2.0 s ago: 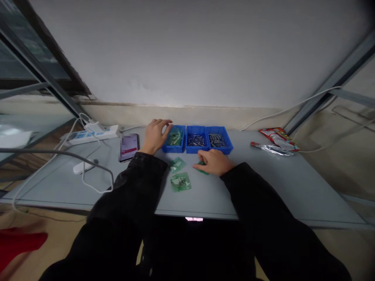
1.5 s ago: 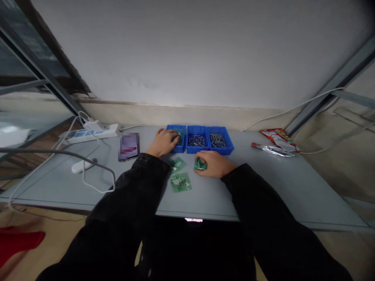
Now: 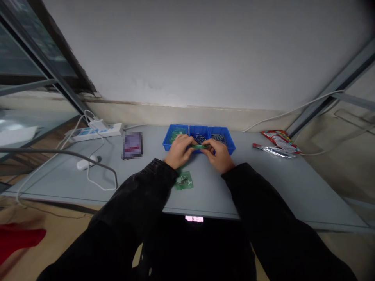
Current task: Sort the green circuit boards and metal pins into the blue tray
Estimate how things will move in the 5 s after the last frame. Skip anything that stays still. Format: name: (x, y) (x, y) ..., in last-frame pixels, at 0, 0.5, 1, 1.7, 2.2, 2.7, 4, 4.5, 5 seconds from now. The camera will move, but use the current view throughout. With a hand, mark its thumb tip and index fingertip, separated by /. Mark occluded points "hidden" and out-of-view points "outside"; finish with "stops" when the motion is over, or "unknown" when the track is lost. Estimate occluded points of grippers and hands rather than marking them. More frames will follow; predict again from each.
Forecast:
small green plastic bag: (200, 147) (202, 146) (202, 144) (203, 143) (202, 141) (201, 140) (200, 142) (201, 141) (178, 127)
left hand: (197, 147)/(195, 148) (202, 151)/(199, 146) (201, 149)/(201, 142) (200, 148)/(201, 136) (202, 150)/(198, 133) (201, 147)/(197, 133) (198, 144)/(191, 149) (203, 148)/(193, 148) (177, 131)/(177, 122)
right hand: (201, 149)/(202, 148) (203, 147)/(208, 152) (204, 146)/(207, 149) (201, 150)/(205, 146) (201, 149)/(201, 146) (203, 146)/(204, 150) (203, 147)/(212, 150) (204, 146)/(213, 149) (194, 157)/(198, 158)

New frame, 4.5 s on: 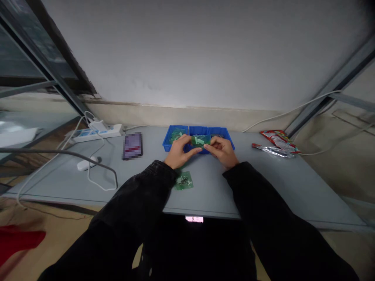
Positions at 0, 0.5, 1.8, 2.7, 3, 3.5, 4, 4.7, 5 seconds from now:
small green plastic bag: (200, 141) (177, 128) hidden hidden hidden hidden hidden hidden hidden
small green plastic bag: (184, 181) (184, 181) (196, 153) (201, 144) (201, 144) stops
left hand: (202, 149)/(193, 149) (177, 132)/(176, 122) (183, 137)/(185, 136) (200, 150)/(196, 148) (200, 150)/(197, 143) (199, 148)/(192, 151) (199, 149)/(199, 148) (200, 151)/(196, 152) (201, 152)/(195, 152)
right hand: (204, 146)/(212, 149) (194, 158)/(198, 158) (194, 161)/(198, 159) (200, 148)/(203, 149) (200, 149)/(202, 150) (198, 151)/(203, 153) (200, 148)/(202, 149) (199, 150)/(201, 152) (200, 148)/(202, 153)

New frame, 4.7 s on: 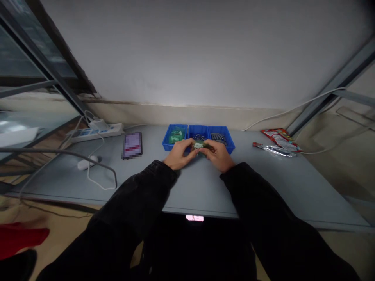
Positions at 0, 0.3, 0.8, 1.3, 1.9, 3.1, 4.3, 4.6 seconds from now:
small green plastic bag: (200, 146) (199, 146) (199, 145) (198, 148) (198, 140) (180, 136) (178, 135) hidden
small green plastic bag: (181, 162) (181, 162) (181, 162) (181, 162) (181, 162) (185, 163) (199, 145) (199, 145)
left hand: (200, 150)/(196, 151) (200, 151)/(194, 152) (200, 148)/(195, 150) (201, 148)/(198, 147) (190, 137)/(190, 136) (180, 135)/(183, 133) (202, 152)/(198, 146) (200, 149)/(194, 150)
right hand: (199, 149)/(201, 151) (200, 148)/(202, 153) (199, 149)/(202, 151) (199, 150)/(199, 145) (208, 138)/(205, 141) (184, 165)/(181, 163) (203, 144)/(206, 147) (201, 146)/(205, 148)

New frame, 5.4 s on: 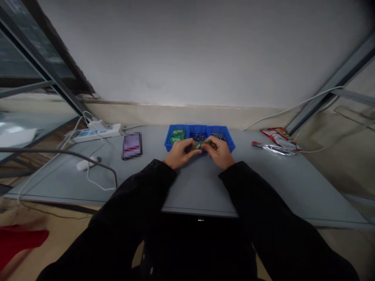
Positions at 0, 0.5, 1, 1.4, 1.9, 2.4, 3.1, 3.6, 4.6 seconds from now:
small green plastic bag: (199, 146) (198, 146) (197, 145) (197, 145) (198, 149) (198, 149) (198, 147) (176, 129) hidden
left hand: (202, 151)/(195, 151) (198, 146)/(196, 150) (200, 148)/(194, 154) (200, 148)/(195, 151) (201, 149)/(190, 153) (197, 144)/(193, 153) (199, 147)/(192, 155) (171, 123)/(170, 129) (198, 124)/(199, 122)
right hand: (201, 145)/(206, 149) (200, 144)/(208, 149) (200, 145)/(204, 149) (200, 146)/(203, 148) (200, 145)/(205, 151) (197, 150)/(203, 153) (201, 144)/(204, 153) (210, 134)/(209, 143) (203, 152)/(202, 152)

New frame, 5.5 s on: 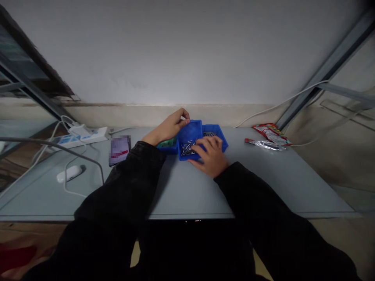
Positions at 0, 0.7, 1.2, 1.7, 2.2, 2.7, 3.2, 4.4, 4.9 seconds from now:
bunch of dark metal pins: (188, 148) (191, 154) (184, 163) (181, 167) (187, 170) (195, 169) stops
left hand: (189, 121)/(189, 120) (193, 139)/(194, 130) (195, 156)/(192, 142) (191, 124)/(190, 117) (190, 117)/(188, 119) (185, 142)/(185, 134) (182, 150)/(184, 150) (188, 160)/(193, 156) (200, 173)/(201, 164)
right hand: (189, 160)/(190, 149) (184, 175)/(174, 174) (182, 176)/(174, 175) (182, 177)/(175, 172) (181, 175)/(178, 171) (203, 146)/(202, 139) (202, 149)/(199, 148) (210, 176)/(210, 178) (207, 170)/(209, 173)

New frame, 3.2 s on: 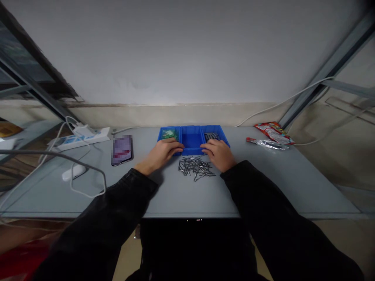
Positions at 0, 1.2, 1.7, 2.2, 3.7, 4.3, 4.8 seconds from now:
single metal pin: hidden hidden (207, 171) (198, 141) (191, 145) stops
left hand: (183, 149)/(185, 149) (189, 159)/(194, 155) (200, 172)/(202, 163) (196, 145)/(197, 143) (190, 146)/(191, 147) (190, 146)/(190, 146) (189, 145)/(187, 146)
right hand: (203, 148)/(200, 147) (211, 175)/(211, 177) (208, 169)/(210, 172) (200, 140)/(199, 140) (193, 146)/(192, 149) (194, 144)/(193, 148) (196, 141)/(195, 145)

